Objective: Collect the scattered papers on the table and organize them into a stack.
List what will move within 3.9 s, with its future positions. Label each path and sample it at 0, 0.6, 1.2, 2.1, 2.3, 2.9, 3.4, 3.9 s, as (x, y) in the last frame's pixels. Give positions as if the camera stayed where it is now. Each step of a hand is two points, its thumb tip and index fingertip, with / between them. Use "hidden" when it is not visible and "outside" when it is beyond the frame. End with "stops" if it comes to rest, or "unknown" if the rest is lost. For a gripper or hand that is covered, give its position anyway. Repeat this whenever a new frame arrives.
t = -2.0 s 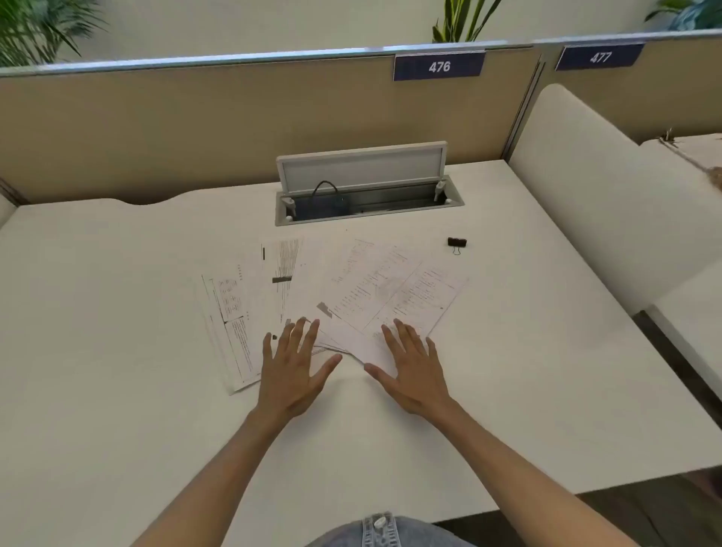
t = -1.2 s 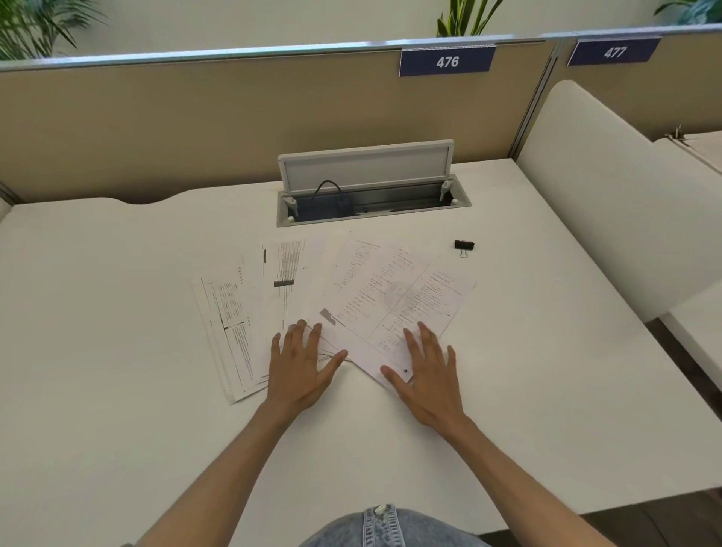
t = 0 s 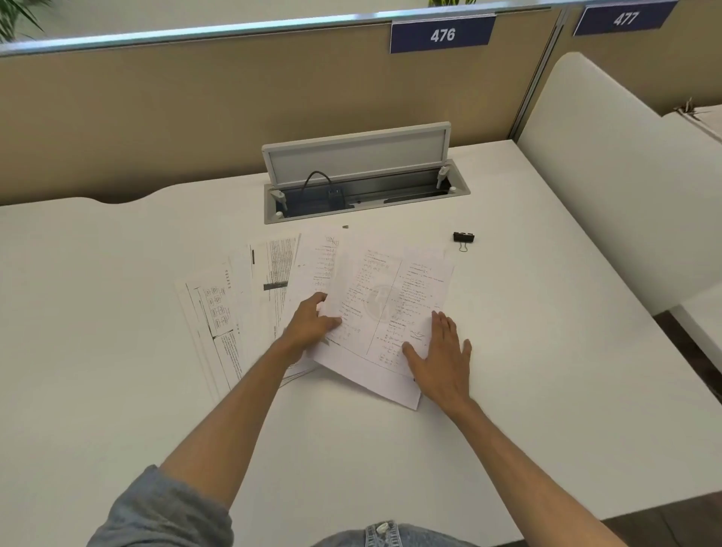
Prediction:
stack of printed papers: (384, 319) (384, 259) (384, 307) (412, 313) (409, 316) (387, 304) (391, 287) (373, 249)
left hand: (342, 319)/(339, 301) (340, 306)/(343, 285) (340, 287)/(342, 284) (317, 313)/(270, 310) (316, 321)/(274, 312) (328, 302)/(339, 295) (341, 311)/(343, 289) (331, 271)/(333, 255)
right hand: (408, 341)/(440, 311) (429, 277)/(421, 272) (405, 315)/(408, 307) (444, 318)/(446, 313) (443, 320)/(445, 313) (428, 309)/(428, 296) (426, 295)/(427, 290) (421, 265)/(416, 260)

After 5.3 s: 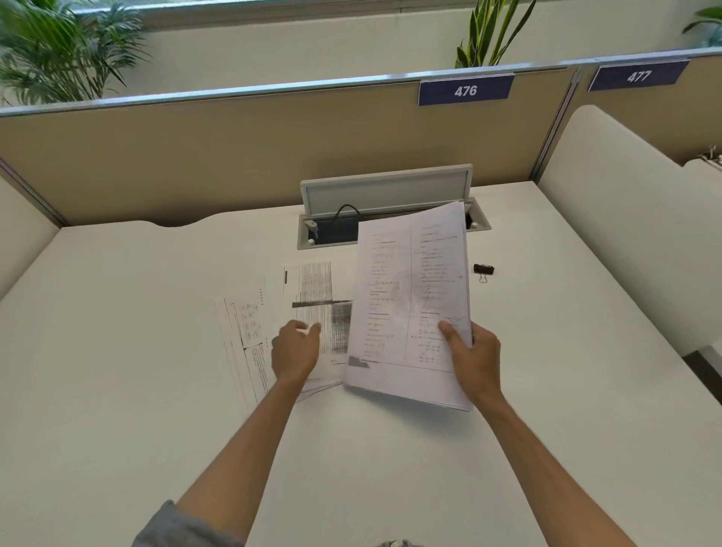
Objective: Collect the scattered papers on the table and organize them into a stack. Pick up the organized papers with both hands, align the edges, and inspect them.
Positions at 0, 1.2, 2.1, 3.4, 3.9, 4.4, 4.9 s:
stack of printed papers: (411, 305) (411, 309) (410, 305) (394, 291) (395, 304) (398, 313) (392, 295)
left hand: (319, 322)/(309, 328) (313, 353)/(303, 345) (348, 322)/(361, 312) (354, 251)/(349, 227) (360, 275)/(357, 256) (365, 284)/(363, 261) (366, 289)/(361, 271)
right hand: (445, 322)/(442, 329) (445, 325)/(443, 325) (444, 310)/(459, 295) (433, 257)/(443, 238) (423, 285)/(433, 270) (426, 299)/(436, 281) (422, 289)/(426, 284)

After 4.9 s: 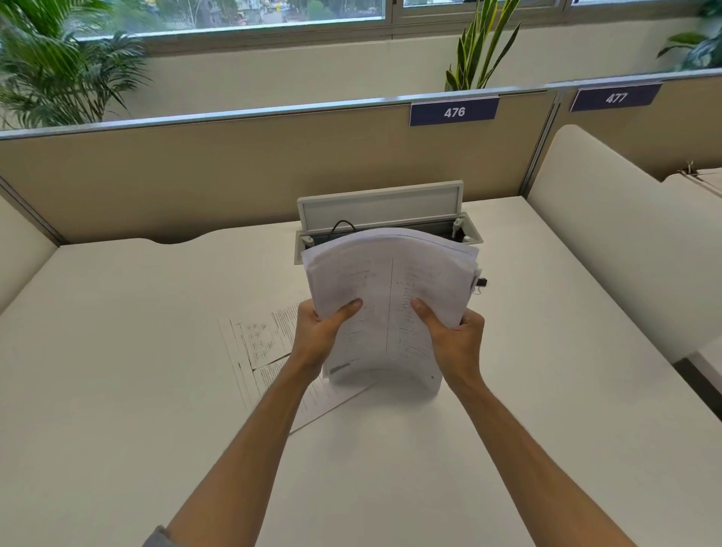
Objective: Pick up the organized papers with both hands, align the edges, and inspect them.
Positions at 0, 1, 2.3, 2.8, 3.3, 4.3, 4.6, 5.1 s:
stack of printed papers: (388, 307) (372, 312) (388, 326) (379, 326) (384, 329) (379, 308) stops
left hand: (362, 301)/(357, 284) (343, 321)/(343, 317) (295, 378)/(297, 366) (307, 325)/(330, 324) (339, 350)/(340, 333) (348, 276)/(347, 261) (352, 293)/(350, 278) (350, 302)/(357, 300)
right hand: (416, 300)/(421, 296) (415, 335)/(415, 352) (428, 346)/(424, 349) (421, 340)/(417, 342) (422, 318)/(420, 309) (414, 269)/(416, 267) (404, 288)/(407, 282) (406, 309)/(406, 312)

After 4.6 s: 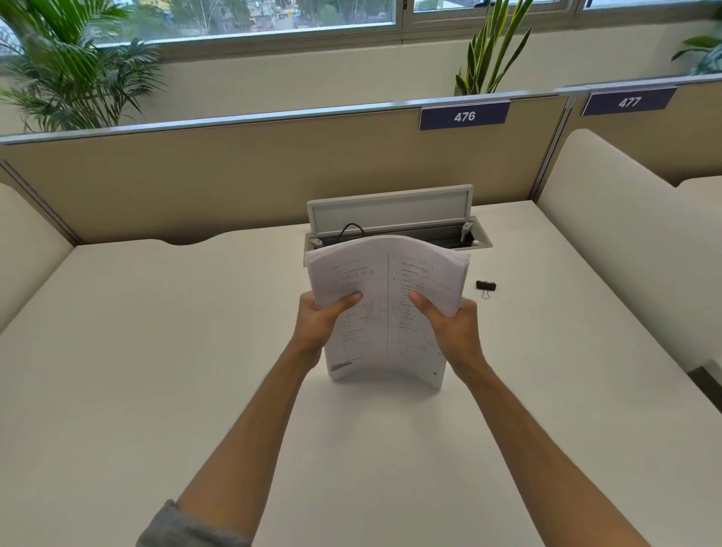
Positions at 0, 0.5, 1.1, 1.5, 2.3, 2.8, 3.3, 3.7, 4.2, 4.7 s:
stack of printed papers: (387, 310) (387, 309) (364, 289) (375, 298) (372, 318) (375, 320) (388, 317) (388, 292) (377, 273) (375, 300)
left hand: (362, 296)/(359, 280) (359, 304)/(366, 303) (335, 297)/(331, 282) (238, 268)/(289, 265) (327, 315)/(324, 306) (329, 316)/(324, 305) (338, 278)/(347, 285) (313, 271)/(310, 276) (343, 278)/(351, 273) (346, 302)/(354, 303)
right hand: (413, 291)/(416, 285) (415, 312)/(414, 315) (412, 330)/(415, 314) (430, 318)/(433, 304) (413, 311)/(419, 301) (426, 309)/(428, 300) (405, 281)/(407, 274) (419, 265)/(414, 270) (418, 271)/(414, 273) (399, 304)/(396, 306)

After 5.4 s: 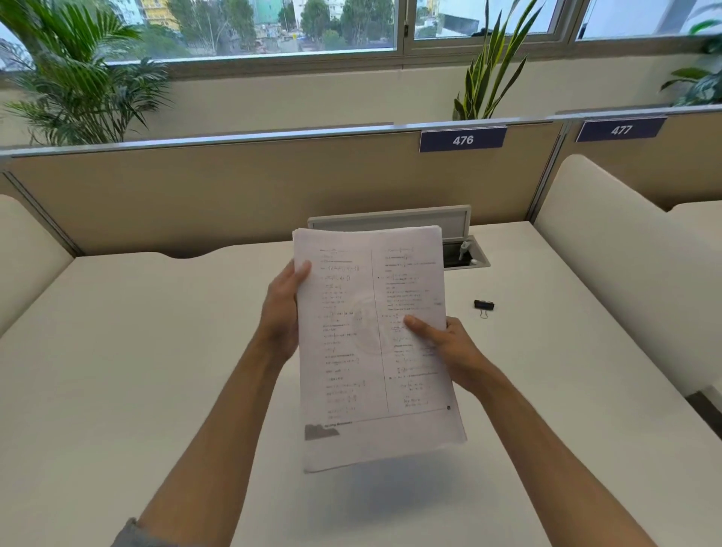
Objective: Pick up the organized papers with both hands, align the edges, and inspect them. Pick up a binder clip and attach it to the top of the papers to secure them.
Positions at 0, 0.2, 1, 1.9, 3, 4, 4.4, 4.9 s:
stack of printed papers: (376, 342) (366, 347) (384, 331) (387, 351) (390, 371) (388, 374) (390, 372) (391, 365)
black binder clip: (484, 306) (484, 306) (484, 306) (484, 306) (478, 311) (471, 306) (422, 282) (394, 276)
left hand: (310, 262)/(327, 254) (284, 230)/(309, 217) (343, 294)/(354, 294) (350, 324)/(360, 324) (355, 343)/(364, 344) (356, 346)/(364, 347) (359, 342)/(367, 347) (358, 335)/(364, 343)
right hand: (406, 319)/(400, 319) (398, 321)/(390, 319) (417, 314)/(412, 315) (481, 318)/(489, 296) (477, 322)/(479, 312) (463, 312)/(477, 314) (429, 271)/(437, 295) (398, 274)/(408, 283)

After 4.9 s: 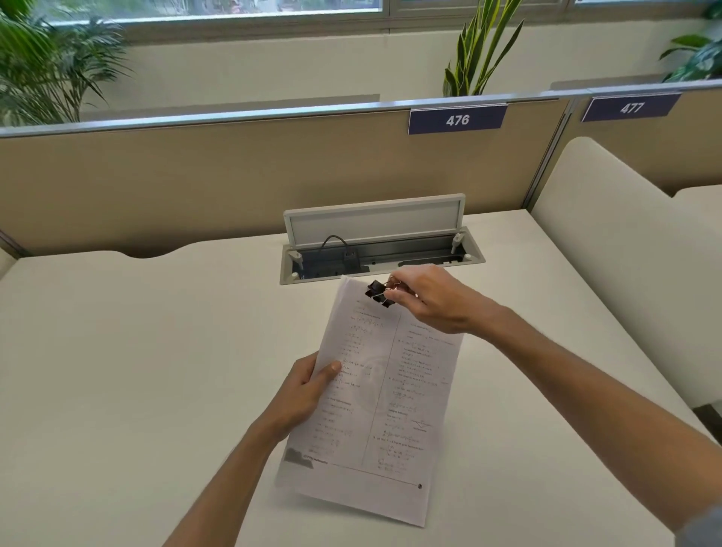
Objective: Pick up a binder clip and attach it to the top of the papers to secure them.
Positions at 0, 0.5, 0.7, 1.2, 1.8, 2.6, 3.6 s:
stack of printed papers: (378, 395) (382, 394) (378, 393) (386, 393) (385, 390) (303, 351) (223, 295)
black binder clip: (380, 293) (391, 284) (393, 285) (396, 285) (374, 266) (238, 265) (183, 248)
left hand: (340, 360)/(346, 368) (341, 358)/(351, 365) (341, 353)/(351, 360) (341, 352)/(359, 348) (339, 344)/(350, 353) (260, 327)/(266, 322) (179, 352)/(182, 333)
right hand: (385, 291)/(396, 300) (394, 275)/(403, 281) (395, 274)/(406, 280) (400, 274)/(410, 279) (412, 261)/(400, 225) (363, 375)/(352, 360) (278, 323)/(281, 313)

